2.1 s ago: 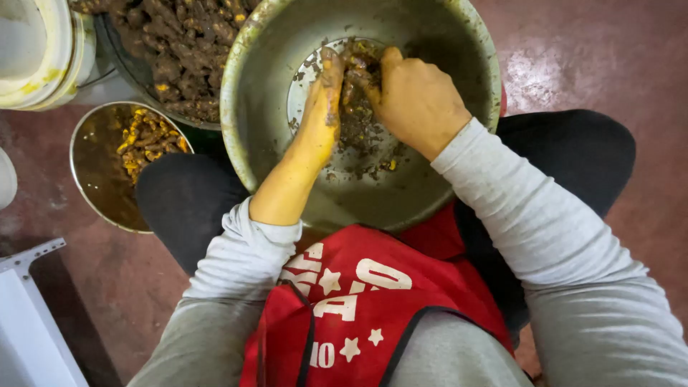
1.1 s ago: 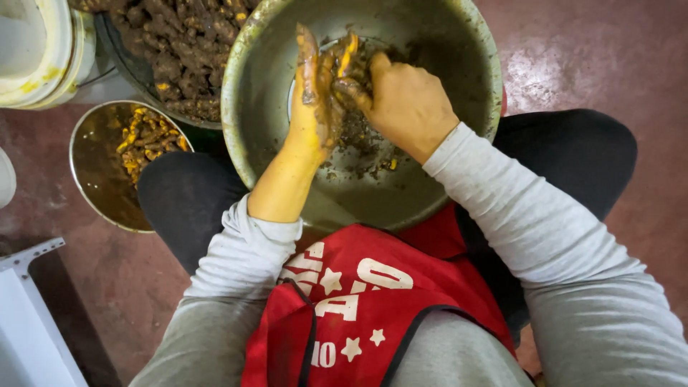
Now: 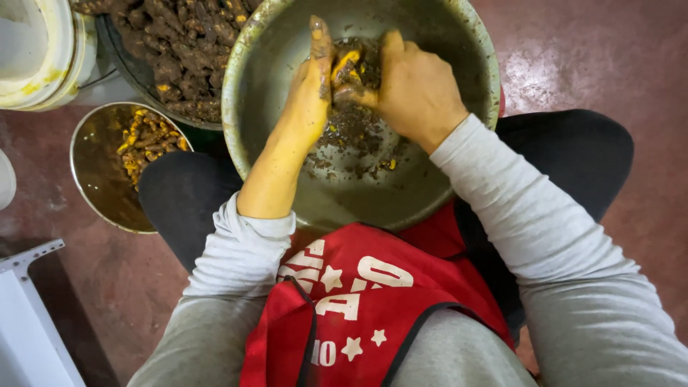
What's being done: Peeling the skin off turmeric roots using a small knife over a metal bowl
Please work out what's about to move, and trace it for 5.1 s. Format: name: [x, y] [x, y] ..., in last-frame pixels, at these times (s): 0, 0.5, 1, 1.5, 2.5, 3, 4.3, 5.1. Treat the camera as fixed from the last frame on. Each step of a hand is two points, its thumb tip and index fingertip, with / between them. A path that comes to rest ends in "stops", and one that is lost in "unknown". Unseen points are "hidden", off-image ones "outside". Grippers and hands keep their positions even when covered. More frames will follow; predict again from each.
small knife: [375, 52] [379, 45] [365, 65] [375, 53] [368, 59] [368, 65] [360, 62] [349, 69]
turmeric root: [345, 68] [357, 62] [355, 54] [363, 50] [343, 53] [345, 57] [334, 66] [330, 59]
left hand: [322, 31]/[353, 39] [353, 81]/[350, 47] [343, 84]/[352, 45] [349, 81]/[359, 40] [334, 81]/[313, 0] [333, 81]/[310, 2] [339, 33]/[347, 20] [278, 33]/[331, 38]
right hand: [336, 94]/[391, 54] [371, 97]/[394, 66] [378, 113]/[379, 87] [397, 92]/[391, 69] [380, 110]/[386, 82] [379, 119]/[380, 95] [357, 88]/[375, 76] [346, 92]/[367, 92]

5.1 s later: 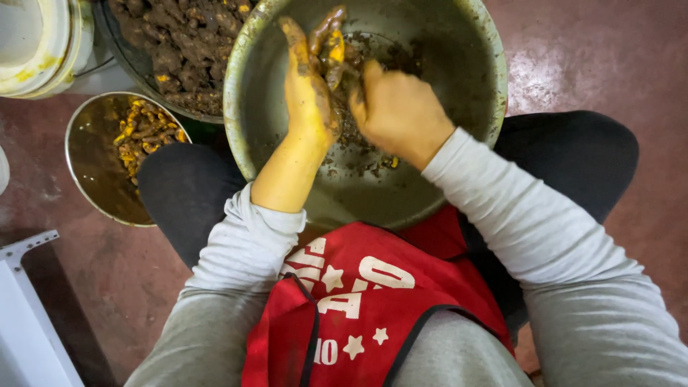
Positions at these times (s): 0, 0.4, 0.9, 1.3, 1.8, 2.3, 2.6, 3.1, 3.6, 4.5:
small knife: [355, 67] [351, 75] [349, 90] [346, 94] [362, 74] [354, 84] [365, 66] [345, 99] [363, 67] [383, 54]
turmeric root: [335, 56] [339, 59] [339, 67] [338, 70] [337, 80] [341, 70] [342, 73] [339, 76] [344, 78] [355, 70]
left hand: [284, 29]/[337, 34] [269, 28]/[343, 11] [270, 33]/[341, 15] [272, 32]/[345, 18] [343, 44]/[335, 14] [268, 32]/[350, 25] [259, 28]/[358, 33] [259, 33]/[352, 35] [278, 39]/[338, 5] [357, 90]/[360, 30]
right hand: [350, 90]/[372, 90] [347, 95]/[371, 92] [349, 108]/[365, 105] [355, 119]/[364, 110] [365, 95]/[378, 90] [352, 105]/[371, 104] [362, 89]/[383, 79] [343, 127]/[361, 121] [354, 92]/[376, 87] [386, 58]/[399, 68]

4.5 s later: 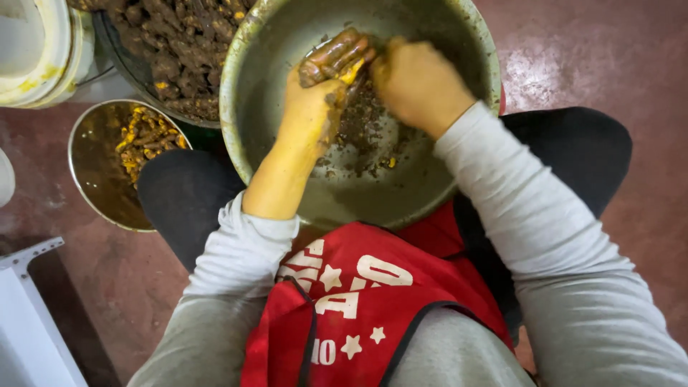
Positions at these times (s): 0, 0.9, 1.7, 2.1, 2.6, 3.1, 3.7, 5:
small knife: [376, 56] [362, 67] [365, 93] [359, 98] [357, 102] [364, 82] [423, 78] [334, 113]
turmeric root: [348, 73] [339, 70] [86, 118] hidden hidden hidden hidden hidden
turmeric root: hidden hidden hidden hidden hidden [156, 49] [335, 94] [330, 88]
left hand: [351, 93]/[352, 33] [336, 93]/[298, 7] [101, 116]/[77, 98] [126, 72]/[104, 42] unknown
right hand: [379, 60]/[392, 70] [361, 83]/[377, 93] [365, 107]/[382, 98] [363, 122]/[376, 102] [359, 133]/[373, 111] [352, 115]/[370, 90] [393, 97]/[406, 91] [336, 125]/[352, 120]

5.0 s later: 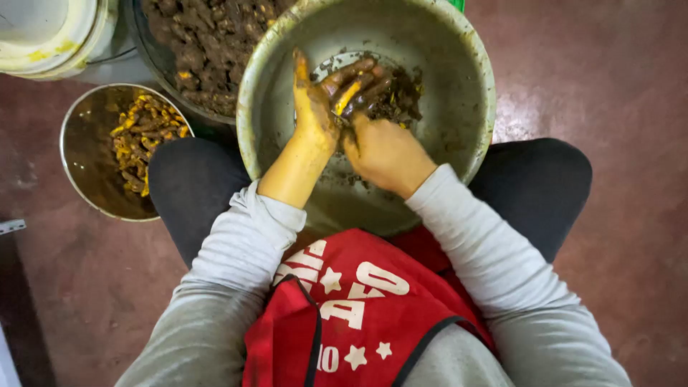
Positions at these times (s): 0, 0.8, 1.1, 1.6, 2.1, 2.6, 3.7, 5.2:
small knife: [346, 123] [386, 99] [387, 76] [376, 81] [372, 77] [377, 83] [368, 89] [394, 48]
turmeric root: [347, 98] [348, 78] [342, 81] [343, 89] [355, 76] [349, 86] [351, 96] [352, 81]
left hand: [300, 48]/[371, 62] [376, 73]/[371, 75] [341, 43]/[357, 48] [299, 36]/[371, 53] [380, 66]/[374, 54] [324, 52]/[358, 55] [352, 100]/[374, 50] [345, 88]/[365, 53]
right hand: [347, 134]/[362, 132] [363, 119]/[364, 103] [396, 108]/[395, 104] [385, 115]/[395, 108] [386, 112]/[391, 101] [381, 121]/[392, 115] [384, 116]/[393, 113] [393, 81]/[404, 84]

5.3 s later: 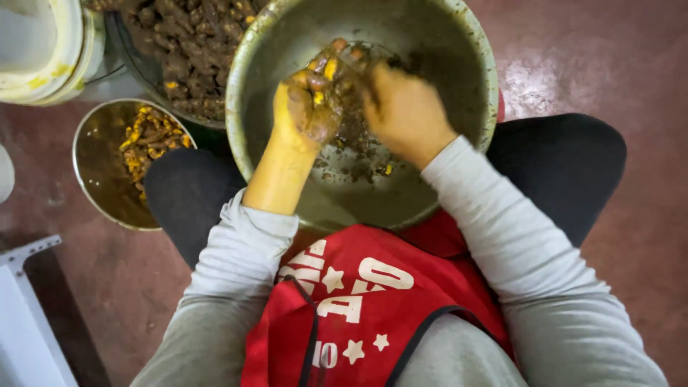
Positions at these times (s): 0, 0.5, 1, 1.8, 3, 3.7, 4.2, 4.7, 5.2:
small knife: [359, 77] [356, 50] [336, 92] [358, 59] [336, 108] [343, 93] [357, 108] [351, 84] [364, 71]
turmeric root: [328, 74] [329, 70] [329, 65] [325, 64] [323, 78] [330, 65] [325, 75] [333, 92] [335, 88]
left hand: [330, 82]/[351, 46] [329, 66]/[349, 45] [321, 61]/[347, 38] [303, 70]/[338, 26] [313, 44]/[331, 46] [319, 39]/[331, 42] [314, 43]/[328, 44] [332, 52]/[351, 51] [328, 46]/[361, 50]
right hand: [369, 91]/[377, 81] [368, 81]/[378, 75] [354, 117]/[366, 113] [368, 99]/[382, 99] [355, 130]/[373, 130] [354, 121]/[371, 121] [356, 125]/[370, 127] [357, 111]/[372, 106] [363, 100]/[373, 82]

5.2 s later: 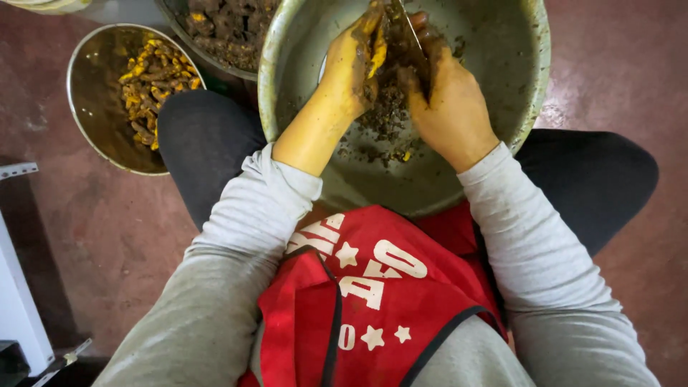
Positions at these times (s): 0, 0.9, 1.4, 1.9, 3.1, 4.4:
small knife: [415, 41] [395, 59] [414, 36] [393, 58] [378, 78] [406, 19]
turmeric root: [376, 55] [365, 42] [370, 41] [362, 58] [353, 48] [374, 49]
left hand: [380, 5]/[413, 18] outside outside [375, 1]/[390, 18] outside/[399, 0] [374, 19]/[376, 44]
right hand: [407, 74]/[421, 55] [401, 87]/[413, 82] [412, 66]/[428, 69] [392, 84]/[414, 91] [378, 102]/[398, 102] [416, 53]/[426, 67]

